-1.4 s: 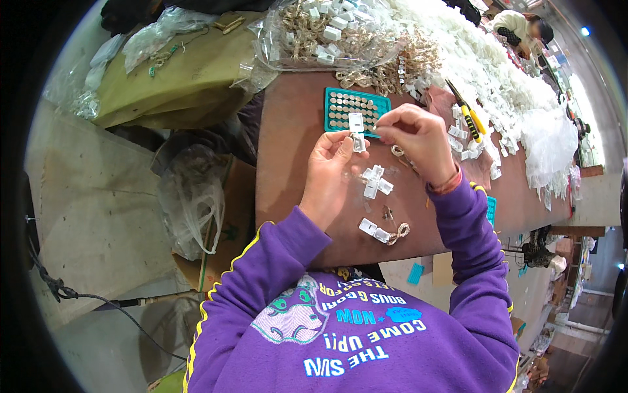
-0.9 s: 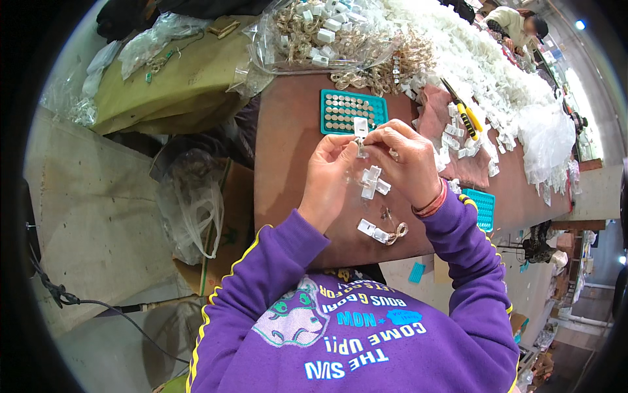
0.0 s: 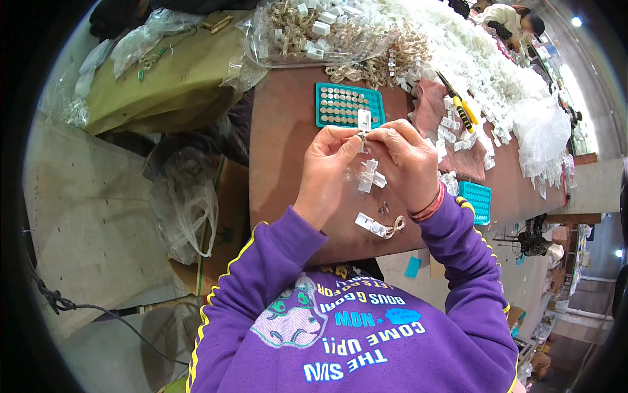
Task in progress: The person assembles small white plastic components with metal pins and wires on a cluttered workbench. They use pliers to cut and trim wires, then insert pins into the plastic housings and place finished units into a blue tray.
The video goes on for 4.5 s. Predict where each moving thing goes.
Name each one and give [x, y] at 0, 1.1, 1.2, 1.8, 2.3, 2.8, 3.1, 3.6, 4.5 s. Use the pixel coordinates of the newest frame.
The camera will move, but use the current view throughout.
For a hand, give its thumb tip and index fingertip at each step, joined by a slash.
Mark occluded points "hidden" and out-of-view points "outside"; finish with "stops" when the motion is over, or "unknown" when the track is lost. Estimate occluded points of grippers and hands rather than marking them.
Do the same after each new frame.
white hinged battery case with wire: [364, 132] [357, 132] [357, 132] [358, 133] [360, 137] [363, 137] [369, 147] [356, 152] [358, 142]
left hand: [355, 137]/[355, 132] [345, 137]/[350, 132] [344, 136]/[349, 132] [349, 138]/[350, 133] [350, 141]/[351, 137] [351, 140]/[356, 134] [356, 145]/[366, 138] [344, 141]/[360, 135] [346, 139]/[349, 132]
right hand: [372, 144]/[373, 137] [378, 141]/[376, 122] [380, 131]/[378, 116] [373, 137]/[373, 130] [366, 149]/[365, 140] [371, 150]/[371, 129] [368, 143]/[370, 127] [359, 165]/[356, 139] [392, 166]/[393, 160]

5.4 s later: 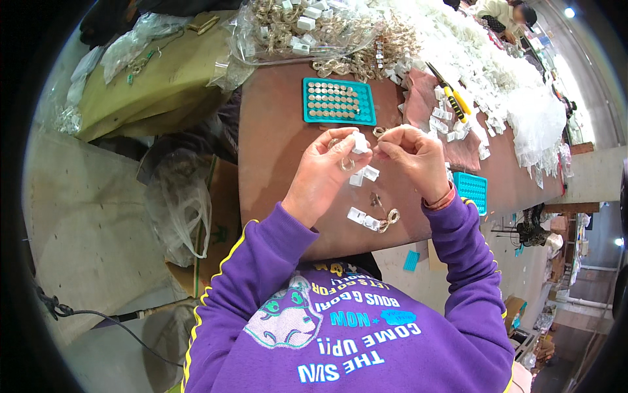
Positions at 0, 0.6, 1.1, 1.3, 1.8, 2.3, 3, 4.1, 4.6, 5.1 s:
white hinged battery case with wire: [359, 143] [363, 150] [366, 153] [365, 153] [365, 155] [412, 166] hidden hidden hidden hidden
white hinged battery case: hidden hidden hidden hidden hidden hidden [399, 135] [314, 189] [328, 135] [358, 161]
coiled copper LED wire: [380, 132] [380, 132] [380, 132] [380, 132] [380, 132] [380, 132] hidden [396, 138] [386, 188] [379, 225]
left hand: [345, 138]/[354, 131] [353, 144]/[363, 138] [356, 145]/[367, 141] [356, 147]/[366, 143] [356, 149]/[366, 146] [397, 172]/[413, 157] [398, 134]/[394, 122] [308, 191]/[307, 185] [334, 140]/[352, 127] [367, 169]/[379, 160]
right hand: [382, 147]/[380, 143] [374, 149]/[374, 147] [375, 153]/[378, 151] [377, 152]/[379, 149] [378, 155]/[381, 153] [449, 171]/[450, 165] [443, 208]/[442, 204] [408, 155]/[408, 145] [408, 169]/[403, 158] [385, 172]/[373, 167]

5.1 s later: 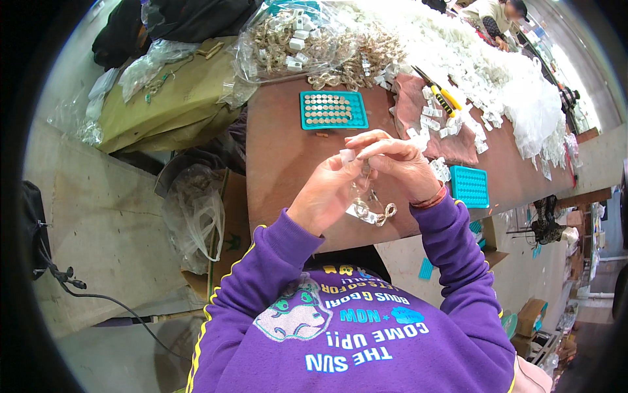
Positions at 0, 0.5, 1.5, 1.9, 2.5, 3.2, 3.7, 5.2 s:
white hinged battery case: [347, 156] [326, 155] [336, 163] [334, 155] [345, 164] [352, 174] [366, 189] [344, 147]
coiled copper LED wire: [363, 204] [376, 193] [375, 192] [366, 195] [372, 199] [374, 209] [378, 224] [369, 174]
left hand: [355, 162]/[367, 155] [353, 158]/[354, 151] [331, 158]/[353, 152] [344, 168]/[341, 149] [353, 180]/[342, 168] [354, 192]/[349, 180] [364, 197]/[357, 186] [342, 155]/[335, 149]
right hand: [371, 164]/[360, 159] [371, 169]/[374, 153] [372, 162]/[372, 153] [360, 168]/[357, 161] [363, 173]/[358, 175] [363, 192]/[364, 191] [369, 192]/[364, 184] [355, 173]/[356, 168]

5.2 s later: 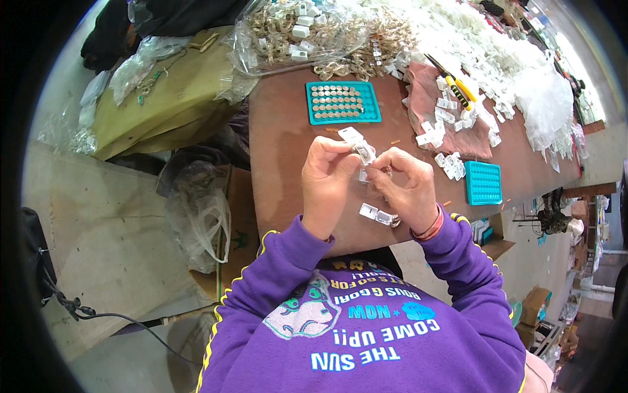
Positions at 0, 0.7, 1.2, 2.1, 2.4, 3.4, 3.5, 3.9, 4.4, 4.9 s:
white hinged battery case: [358, 145] [328, 134] [335, 130] [347, 133] [348, 133] [344, 134] [343, 134] [350, 138] [352, 141] [348, 139]
coiled copper LED wire: [385, 174] [338, 164] [340, 166] [346, 170] [347, 171] [344, 170] [346, 170] [348, 175] stops
silver button cell battery: hidden hidden [360, 102] [346, 136] [350, 139] hidden hidden hidden hidden hidden
silver button cell battery: hidden hidden hidden hidden hidden [358, 109] [358, 110] [354, 138] [354, 141] hidden
left hand: [356, 155]/[348, 149] [314, 135]/[323, 131] [324, 133]/[330, 129] [341, 138]/[339, 134] [342, 138]/[341, 135] [333, 135]/[336, 132] [334, 135]/[336, 133] [345, 141]/[343, 138] [345, 141]/[344, 140] [337, 142]/[340, 137]
right hand: [370, 173]/[371, 168] [364, 113]/[368, 107] [363, 101]/[363, 96] [356, 143]/[356, 139] [359, 144]/[356, 134] [362, 110]/[360, 105] [364, 113]/[363, 108] [362, 138]/[364, 131] [361, 143]/[363, 136] [360, 152]/[354, 139]

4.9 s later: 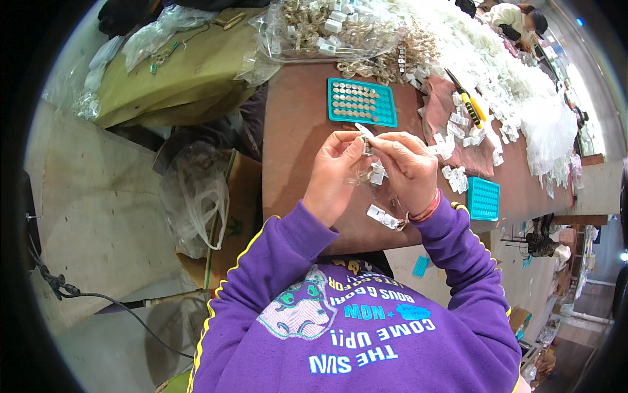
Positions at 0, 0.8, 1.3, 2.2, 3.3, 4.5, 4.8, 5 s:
white hinged battery case: [366, 140] [371, 152] [366, 150] [379, 150] [374, 145] [380, 154] [383, 159] [382, 166]
coiled copper LED wire: [361, 177] [357, 178] [360, 176] [375, 178] [362, 172] [364, 171] [369, 176] [369, 179]
left hand: [356, 140]/[357, 136] [355, 141]/[371, 136] [356, 141]/[371, 137] [364, 148]/[377, 139] [363, 146]/[368, 135] [371, 147]/[379, 140] [376, 153]/[383, 145] [380, 160]/[385, 150]
right hand: [376, 154]/[374, 140] [372, 159]/[371, 138] [369, 161]/[368, 142] [381, 162]/[383, 142] [409, 165]/[406, 155] [397, 156]/[394, 148] [397, 165]/[384, 143] [392, 171]/[374, 149]

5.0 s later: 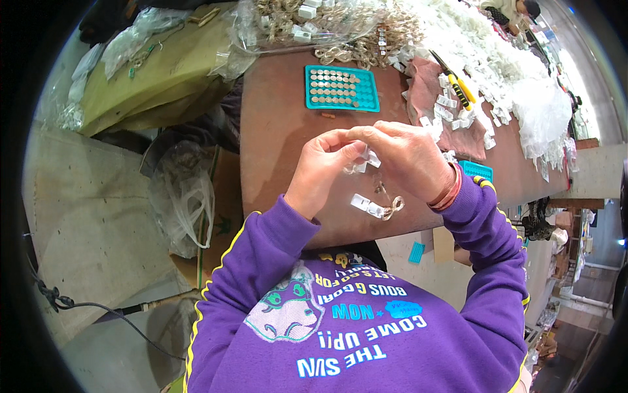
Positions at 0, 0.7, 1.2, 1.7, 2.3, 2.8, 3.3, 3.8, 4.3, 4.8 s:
white hinged battery case: [364, 153] [361, 144] [365, 147] [310, 9] hidden hidden hidden hidden hidden hidden
white hinged battery case: [360, 165] [360, 165] [360, 165] [360, 165] [367, 156] [325, 174] [331, 126] [331, 138] [333, 141] [349, 130]
coiled copper LED wire: [394, 206] [394, 206] [394, 206] [394, 206] [394, 206] [374, 203] [372, 166] [357, 158] [364, 163] [375, 157]
left hand: [362, 147]/[367, 137] [351, 139]/[363, 133] [360, 149]/[365, 140] [338, 63]/[322, 17] [368, 142]/[360, 133] [297, 172]/[295, 167] [320, 134]/[321, 106] [340, 141]/[343, 135] [338, 143]/[337, 137] [348, 139]/[352, 123]
right hand: [375, 158]/[354, 136] [370, 143]/[374, 138] [378, 152]/[378, 143] [433, 176]/[434, 174] [401, 187]/[404, 181] [365, 187]/[372, 175] [359, 150]/[356, 139] [345, 149]/[354, 136] [349, 145]/[345, 143] [374, 137]/[364, 137]

